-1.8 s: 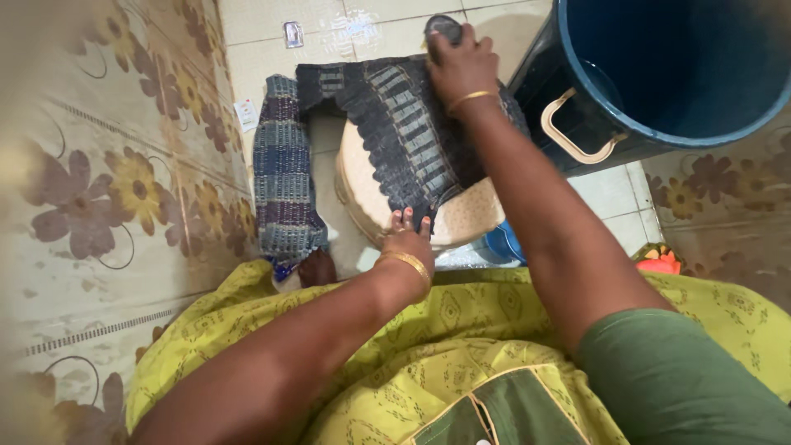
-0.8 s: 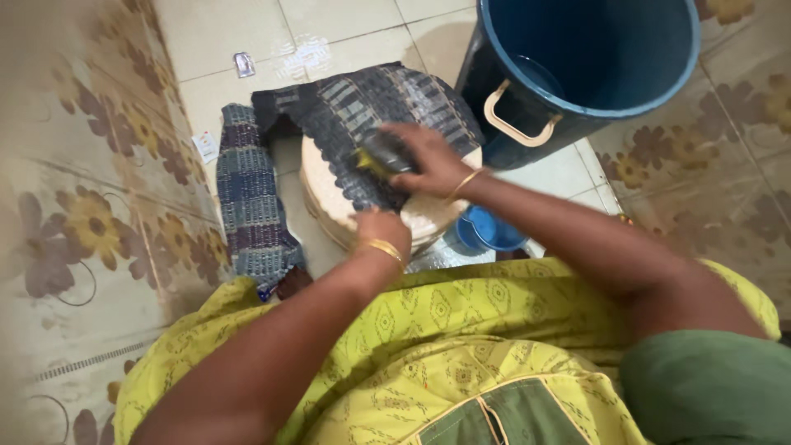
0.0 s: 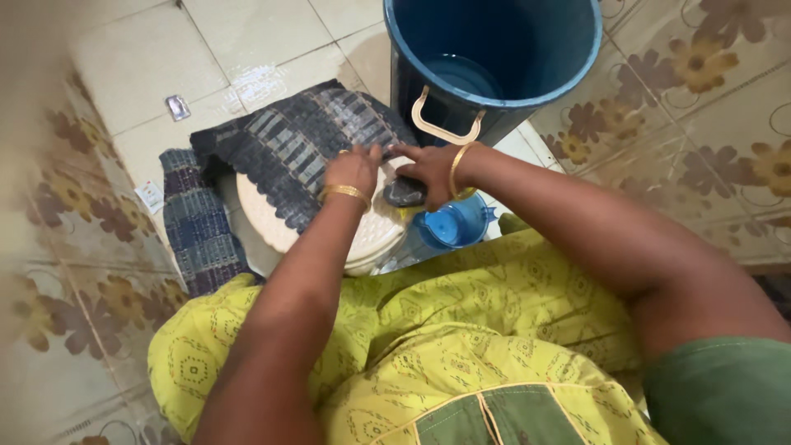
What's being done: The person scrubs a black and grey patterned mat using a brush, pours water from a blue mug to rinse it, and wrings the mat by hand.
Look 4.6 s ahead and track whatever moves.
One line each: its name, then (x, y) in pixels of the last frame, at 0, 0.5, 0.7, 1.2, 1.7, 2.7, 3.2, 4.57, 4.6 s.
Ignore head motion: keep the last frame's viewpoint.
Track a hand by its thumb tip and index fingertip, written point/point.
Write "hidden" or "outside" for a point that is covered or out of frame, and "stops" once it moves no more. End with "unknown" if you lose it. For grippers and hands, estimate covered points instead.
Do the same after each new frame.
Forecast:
black and grey patterned mat: (300, 148) (343, 91) (306, 56) (312, 167) (309, 179) (312, 157) (318, 153) (317, 173) (319, 172)
black scrub brush with yellow bristles: (412, 194) (414, 139) (378, 73) (428, 208) (385, 202) (289, 219) (288, 205) (442, 213) (442, 218)
left hand: (369, 165)/(370, 153) (307, 63)/(317, 66) (224, 29)/(240, 14) (310, 221)/(319, 216) (336, 267)/(336, 231) (346, 298)/(352, 287) (363, 271)/(360, 248) (371, 212)/(374, 204) (371, 210)/(375, 203)
right hand: (433, 210)/(399, 171) (414, 165)/(389, 115) (393, 108)/(377, 35) (448, 232)/(415, 187) (396, 227)/(365, 179) (296, 241)/(257, 239) (298, 237)/(260, 224) (449, 225)/(419, 197) (453, 234)/(421, 210)

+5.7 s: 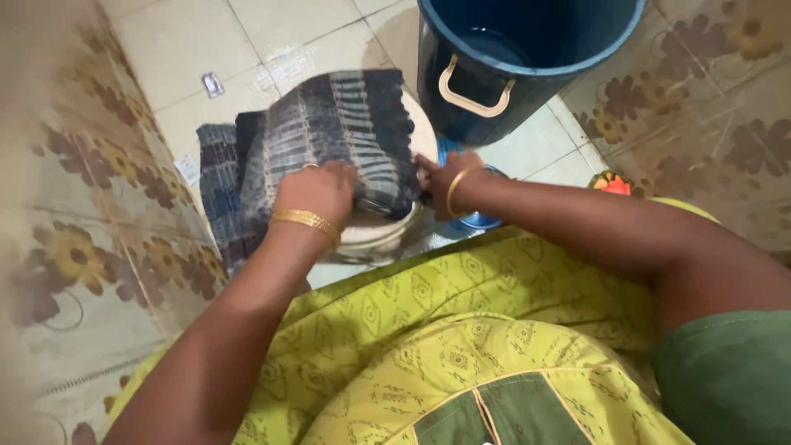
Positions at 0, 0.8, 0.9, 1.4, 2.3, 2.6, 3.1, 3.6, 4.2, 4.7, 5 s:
black and grey patterned mat: (328, 138) (325, 145) (324, 142) (317, 140) (323, 135) (321, 139) (327, 137) (330, 136) (322, 120) (305, 95) (320, 109)
black scrub brush with yellow bristles: (433, 189) (380, 186) (369, 191) (319, 101) (270, 113) (279, 53) (337, 18) (423, 110) (473, 204) (473, 185) (473, 185)
left hand: (336, 189)/(342, 179) (383, 246)/(385, 217) (385, 245)/(386, 224) (379, 236)/(390, 203) (376, 230)/(380, 203) (378, 224)/(381, 196) (376, 224)/(380, 197) (382, 204)/(387, 201) (401, 147)/(381, 131) (361, 91)/(359, 82) (303, 38)/(302, 28)
right hand: (445, 213)/(416, 181) (388, 214)/(354, 190) (390, 228)/(355, 215) (343, 139)/(310, 115) (291, 159)/(257, 149) (296, 100)/(271, 70) (339, 51)/(323, 16) (414, 119)/(414, 81) (486, 218)/(453, 197) (406, 89)/(394, 53) (379, 77)/(373, 45)

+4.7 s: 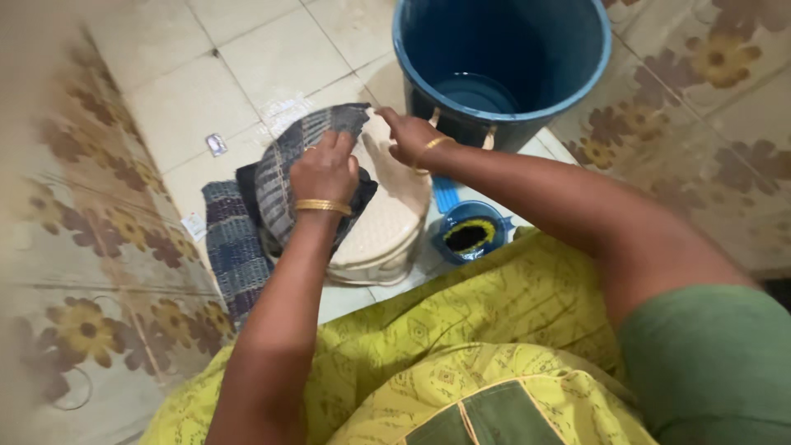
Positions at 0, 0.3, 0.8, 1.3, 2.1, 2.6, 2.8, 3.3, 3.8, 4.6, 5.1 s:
black and grey patterned mat: (297, 167) (313, 174) (270, 180) (332, 207) (288, 169) (296, 170) (288, 159) (288, 161) (284, 164) (285, 164) (291, 160)
black scrub brush with yellow bristles: (468, 236) (468, 236) (468, 236) (468, 236) (468, 236) (468, 236) (468, 236) (455, 241) (450, 228) (300, 188) (285, 180)
round cream plastic stool: (377, 210) (377, 210) (377, 210) (377, 210) (339, 204) (336, 204) (292, 173) stops
left hand: (348, 156)/(346, 150) (290, 122)/(288, 114) (213, 124)/(229, 127) (388, 270)/(377, 257) (312, 214)/(311, 217) (325, 230)/(325, 227) (314, 226)/(316, 221) (319, 230)/(319, 222) (321, 233)/(318, 225) (300, 246)/(315, 228) (307, 246)/(322, 223)
right hand: (392, 147)/(377, 116) (367, 136)/(359, 108) (347, 81)/(330, 78) (412, 234)/(380, 218) (357, 222)/(339, 170) (373, 208)/(358, 164) (426, 219)/(427, 208) (463, 251)/(466, 233) (452, 234)/(444, 220) (353, 215)/(328, 169) (346, 225)/(311, 211)

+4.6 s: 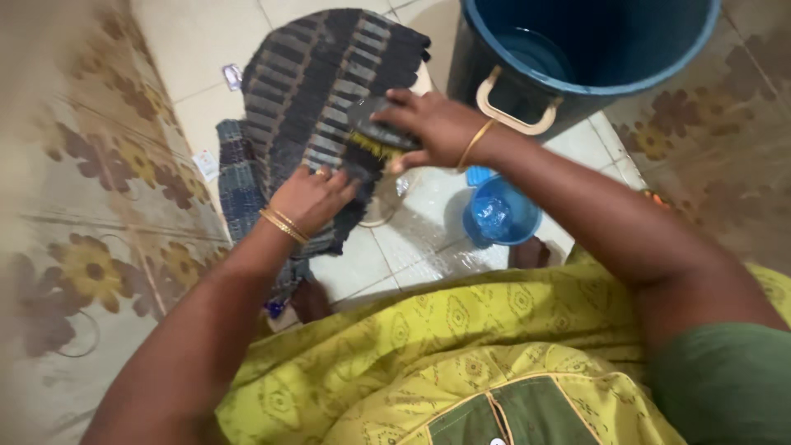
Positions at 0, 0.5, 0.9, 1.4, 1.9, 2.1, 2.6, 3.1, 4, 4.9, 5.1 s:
black and grey patterned mat: (324, 109) (330, 105) (332, 108) (333, 122) (337, 124) (336, 114) (338, 114) (342, 116) (335, 140) (340, 120) (342, 116)
black scrub brush with yellow bristles: (386, 133) (355, 127) (336, 126) (338, 102) (358, 41) (292, 152) (282, 154) (266, 109) (296, 6) (357, 164) (409, 126)
left hand: (332, 201)/(348, 184) (339, 202)/(356, 179) (361, 205)/(360, 201) (372, 215)/(362, 223) (360, 228)/(361, 213) (366, 228)/(366, 226) (366, 227)/(364, 229) (369, 225)/(370, 230) (374, 216)/(369, 199) (372, 219)/(369, 217) (373, 170)/(367, 170)
right hand: (397, 175)/(375, 120) (384, 184)/(349, 165) (373, 185)/(337, 163) (375, 154)/(342, 123) (380, 82)/(355, 51) (338, 186)/(297, 196) (325, 208)/(284, 204) (318, 165)/(280, 136) (312, 51)/(293, 24) (382, 206)/(354, 171) (417, 148)/(426, 87)

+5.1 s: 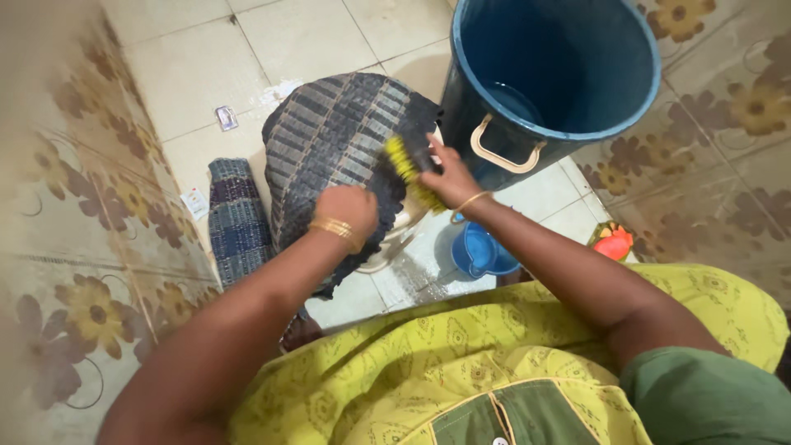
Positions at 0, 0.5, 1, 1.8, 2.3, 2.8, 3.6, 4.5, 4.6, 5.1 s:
black and grey patterned mat: (342, 155) (337, 152) (339, 186) (336, 173) (342, 176) (343, 172) (347, 152) (345, 172) (340, 163) (380, 190)
black scrub brush with yellow bristles: (417, 167) (436, 175) (414, 216) (407, 157) (423, 137) (395, 111) (275, 175) (343, 94) (339, 81) (460, 142)
left hand: (371, 205)/(365, 205) (417, 165)/(405, 122) (354, 108)/(366, 102) (335, 245)/(354, 224) (353, 247)/(359, 234) (365, 245)/(367, 234) (367, 254)/(365, 253) (372, 229)/(370, 232) (367, 224)/(366, 227) (438, 282)/(428, 286)
right hand: (412, 185)/(420, 130) (448, 169)/(436, 162) (417, 244)/(417, 186) (399, 184)/(410, 126) (413, 152)/(401, 124) (381, 136)/(370, 113) (294, 203)/(257, 198) (328, 82)/(333, 89) (323, 64)/(319, 70) (441, 134)/(445, 121)

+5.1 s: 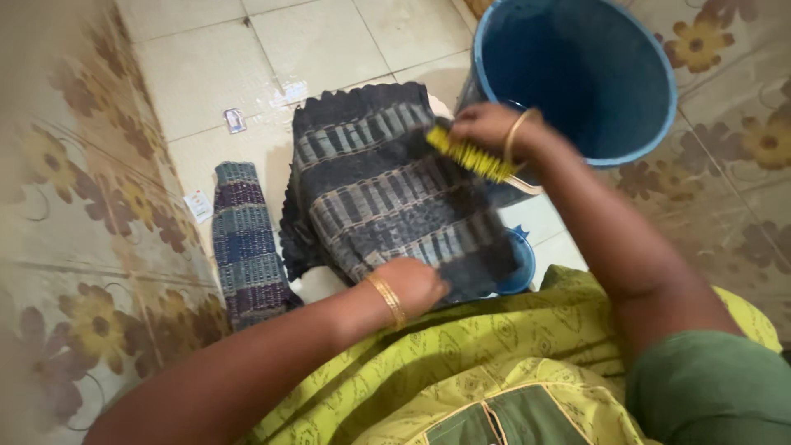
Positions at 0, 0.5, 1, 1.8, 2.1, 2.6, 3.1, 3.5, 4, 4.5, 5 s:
black and grey patterned mat: (389, 192) (368, 174) (370, 176) (392, 160) (377, 175) (371, 183) (384, 187) (380, 190) (364, 196) (375, 213) (396, 185)
black scrub brush with yellow bristles: (472, 151) (424, 155) (441, 138) (340, 159) (419, 105) (388, 102) (315, 148) (411, 95) (389, 184) (435, 165) (528, 121)
left hand: (440, 288)/(430, 292) (332, 206)/(299, 144) (333, 203)/(325, 157) (337, 198)/(318, 150) (347, 220)/(327, 167) (347, 218)/(343, 213) (355, 220)/(350, 217) (364, 218)/(358, 218) (309, 162)/(291, 145) (375, 143)/(386, 113) (327, 170)/(314, 136)
right hand: (454, 141)/(458, 128) (414, 171)/(422, 130) (423, 145)/(430, 112) (333, 181)/(328, 145) (408, 115)/(405, 81) (380, 124)/(370, 95) (321, 175)/(295, 157) (402, 76)/(422, 47) (383, 176)/(364, 146) (437, 176)/(382, 146) (530, 140)/(495, 76)

